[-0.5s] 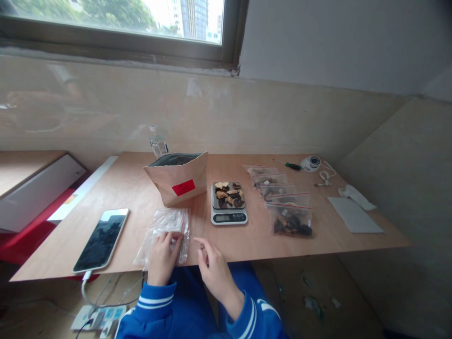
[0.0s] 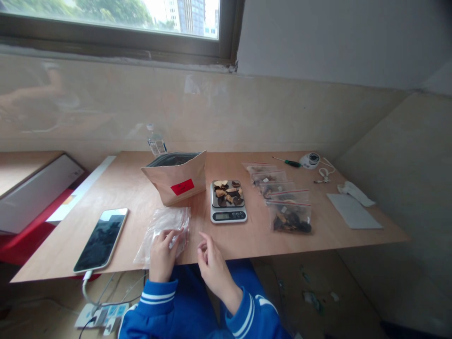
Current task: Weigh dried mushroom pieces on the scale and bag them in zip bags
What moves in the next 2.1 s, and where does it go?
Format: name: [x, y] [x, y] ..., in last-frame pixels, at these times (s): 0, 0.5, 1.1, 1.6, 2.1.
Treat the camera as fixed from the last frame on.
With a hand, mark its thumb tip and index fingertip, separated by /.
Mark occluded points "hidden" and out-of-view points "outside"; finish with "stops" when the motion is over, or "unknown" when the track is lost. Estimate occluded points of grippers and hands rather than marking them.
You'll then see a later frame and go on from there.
empty clear zip bag: [167, 230] [202, 228] [200, 211] [212, 216] [205, 209]
left hand: [182, 236]/[183, 231] [193, 232]/[193, 231] [191, 213]/[192, 218] [202, 217]/[204, 222] [196, 210]/[197, 215]
right hand: [201, 251]/[199, 234] [220, 228]/[223, 224] [233, 202]/[233, 187] [236, 198]/[235, 190] [241, 190]/[241, 194]

